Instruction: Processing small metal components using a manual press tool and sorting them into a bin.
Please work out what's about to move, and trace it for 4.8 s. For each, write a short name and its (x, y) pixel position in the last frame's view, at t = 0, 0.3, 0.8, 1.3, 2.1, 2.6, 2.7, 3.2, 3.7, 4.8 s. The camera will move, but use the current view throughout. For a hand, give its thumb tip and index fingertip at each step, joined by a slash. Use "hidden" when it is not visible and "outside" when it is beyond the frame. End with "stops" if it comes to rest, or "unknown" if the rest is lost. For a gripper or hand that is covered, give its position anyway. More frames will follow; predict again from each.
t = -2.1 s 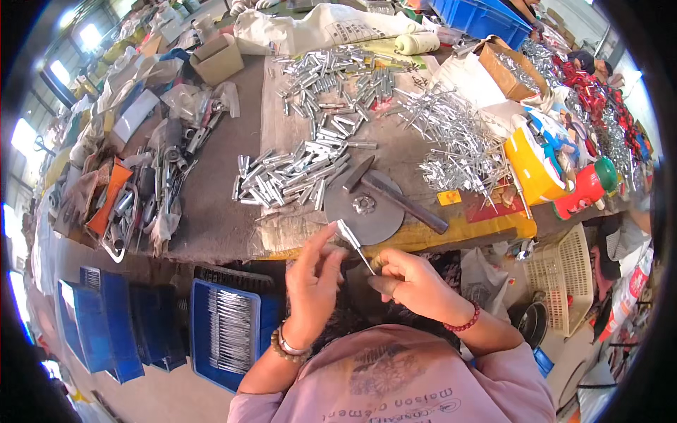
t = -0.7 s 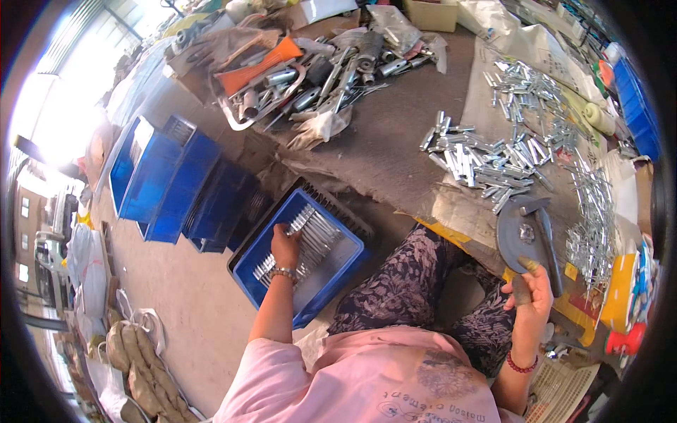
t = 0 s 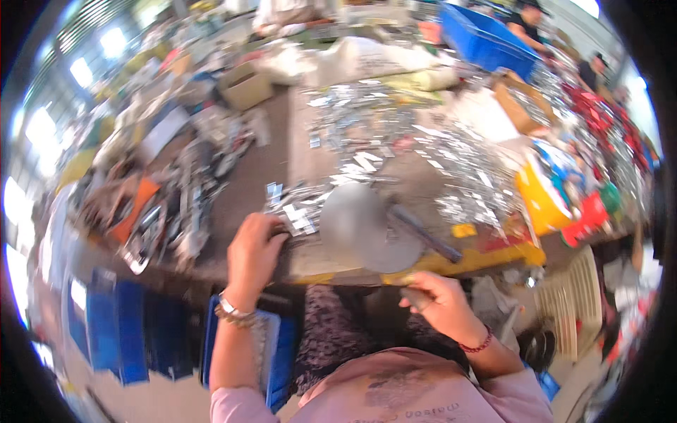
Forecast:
hammer with dark handle: (416, 227) (416, 227) (416, 227) (416, 227) (416, 227) (416, 227) (416, 227) (416, 227) (416, 227) (405, 250)
short metal socket tube: hidden (271, 235) (320, 256) (366, 256) (365, 260) (364, 261) (365, 260) (361, 265) (366, 260) (366, 260)
thin flat metal rod: hidden hidden hidden (397, 260) (385, 259) (389, 259) (392, 257) (387, 261) (384, 258) (389, 257)
left hand: (283, 236)/(278, 225) (272, 243)/(268, 234) (318, 257)/(317, 240) (361, 261)/(362, 254) (361, 266)/(363, 256) (358, 268)/(360, 258) (359, 266)/(361, 257) (356, 271)/(355, 263) (362, 265)/(360, 257) (362, 266)/(358, 258)
right hand: (404, 295)/(400, 282) (449, 269)/(449, 256) (473, 202)/(473, 185) (415, 261)/(415, 255) (404, 265)/(407, 263) (453, 217)/(450, 211) (450, 214)/(445, 210) (437, 219)/(439, 214) (384, 258)/(378, 232) (433, 277)/(417, 249)

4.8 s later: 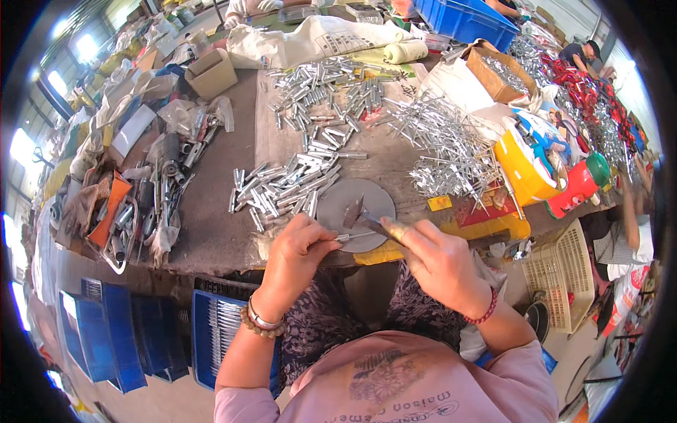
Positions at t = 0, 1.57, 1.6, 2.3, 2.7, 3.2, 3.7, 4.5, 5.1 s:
hammer with dark handle: (377, 226) (383, 196) stops
short metal socket tube: (338, 239) (333, 240) (332, 235) (319, 254) (240, 296) (218, 331) hidden hidden hidden
thin flat metal rod: (363, 235) (351, 260) (351, 259) (335, 285) (265, 319) hidden hidden hidden hidden
short metal socket tube: hidden hidden hidden hidden hidden hidden hidden (233, 208) (328, 234)
left hand: (335, 246)/(330, 238) (318, 247)/(318, 229) (317, 246)/(316, 226) (319, 270)/(299, 244) (247, 304)/(229, 296) (225, 329)/(213, 329) (180, 282)/(175, 282) (233, 207)/(228, 189) (331, 239)/(329, 227)
right hand: (410, 254)/(389, 224) (366, 275)/(366, 264) (365, 278)/(364, 266) (340, 308)/(342, 300) (384, 242)/(379, 225) (383, 241)/(379, 225) (373, 254)/(366, 247) (451, 184)/(451, 176) (439, 182)/(441, 178)

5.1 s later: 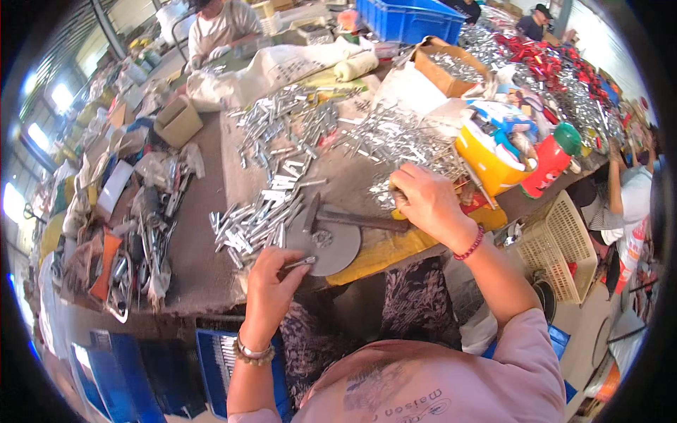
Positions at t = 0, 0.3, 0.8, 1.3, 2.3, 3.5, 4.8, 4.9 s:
hammer with dark handle: (352, 219) (352, 219) (352, 219) (352, 219) (352, 219) (352, 219) (337, 255) (334, 267)
right hand: (398, 192)/(399, 189) (356, 256)/(355, 254) (345, 259)/(341, 253) (351, 236)/(348, 232) (346, 215)/(345, 218) (309, 267)/(289, 249) (365, 271)/(331, 256) (363, 275)/(329, 264)

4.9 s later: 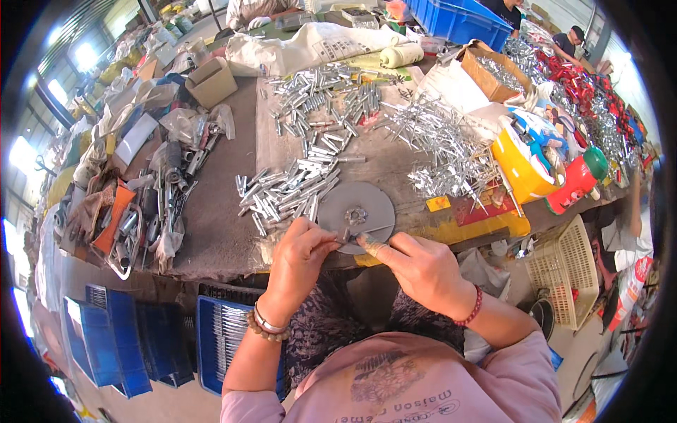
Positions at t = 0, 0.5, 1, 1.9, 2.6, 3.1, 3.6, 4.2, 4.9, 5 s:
hammer with dark handle: (367, 244) (376, 203) stops
short metal socket tube: (338, 240) (339, 240) (341, 238) (262, 300) (226, 336) hidden hidden hidden hidden hidden
thin flat metal rod: (360, 235) (360, 236) (357, 267) (290, 319) hidden hidden hidden hidden hidden hidden
short metal socket tube: hidden hidden hidden hidden hidden hidden (241, 226) (242, 231) (337, 239) (337, 240)
right hand: (394, 258)/(363, 241) (387, 244)/(379, 233) (365, 289)/(367, 284) (351, 316)/(339, 297) (357, 311)/(347, 296) (349, 318)/(338, 302) (447, 237)/(447, 222) (458, 208)/(460, 202) (382, 245)/(379, 242) (380, 244)/(380, 243)

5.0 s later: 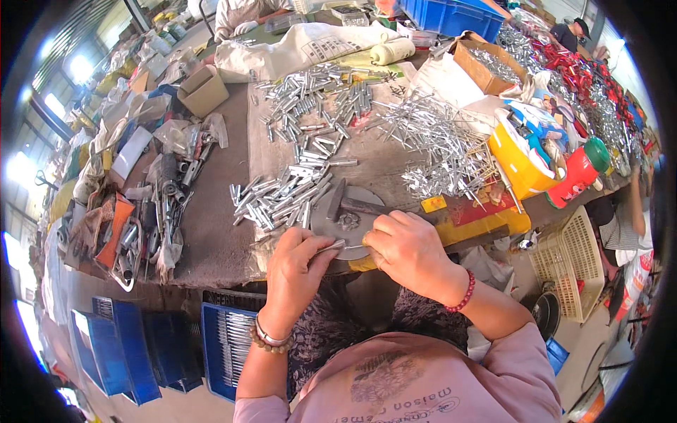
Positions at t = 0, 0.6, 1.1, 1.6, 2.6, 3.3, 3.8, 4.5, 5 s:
hammer with dark handle: (365, 207) (365, 207) (365, 207) (365, 207) (365, 207) (365, 207) (372, 226) (367, 234) (376, 207)
thin flat metal rod: (355, 246) (354, 243) (362, 242) (367, 239) (359, 242) (362, 240) (364, 239) (357, 237) (361, 253)
right hand: (376, 248)/(376, 248) (375, 245)/(375, 245) (394, 220)/(388, 214) (423, 201)/(420, 197) (364, 245)/(364, 235) (369, 240)/(357, 224) (408, 252)/(383, 230) (398, 259)/(373, 237) (383, 261)/(384, 257)

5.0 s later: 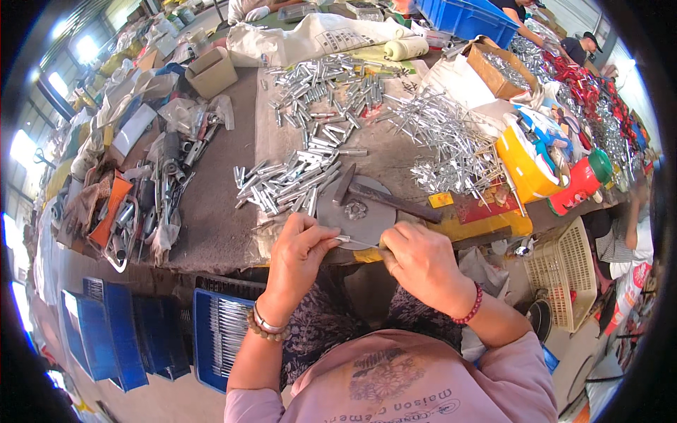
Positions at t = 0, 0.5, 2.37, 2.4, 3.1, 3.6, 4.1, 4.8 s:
thin flat metal rod: (365, 244) (354, 276) hidden hidden hidden hidden hidden hidden
short metal socket tube: hidden hidden hidden hidden (290, 227) (343, 234) stops
thin flat metal rod: hidden hidden hidden hidden hidden (404, 213) (358, 231) (356, 233)
left hand: (333, 242)/(333, 231) (332, 258)/(318, 231) (252, 214)/(256, 190) (254, 210)/(260, 187) (291, 236)/(287, 227) (339, 240)/(336, 231) (332, 239)/(333, 228) (332, 239)/(333, 229)
right hand: (387, 254)/(389, 249) (361, 298)/(364, 289) (363, 309)/(355, 291) (366, 307)/(359, 289) (471, 192)/(467, 185) (428, 220)/(420, 213) (382, 241)/(384, 239) (379, 235)/(372, 232)

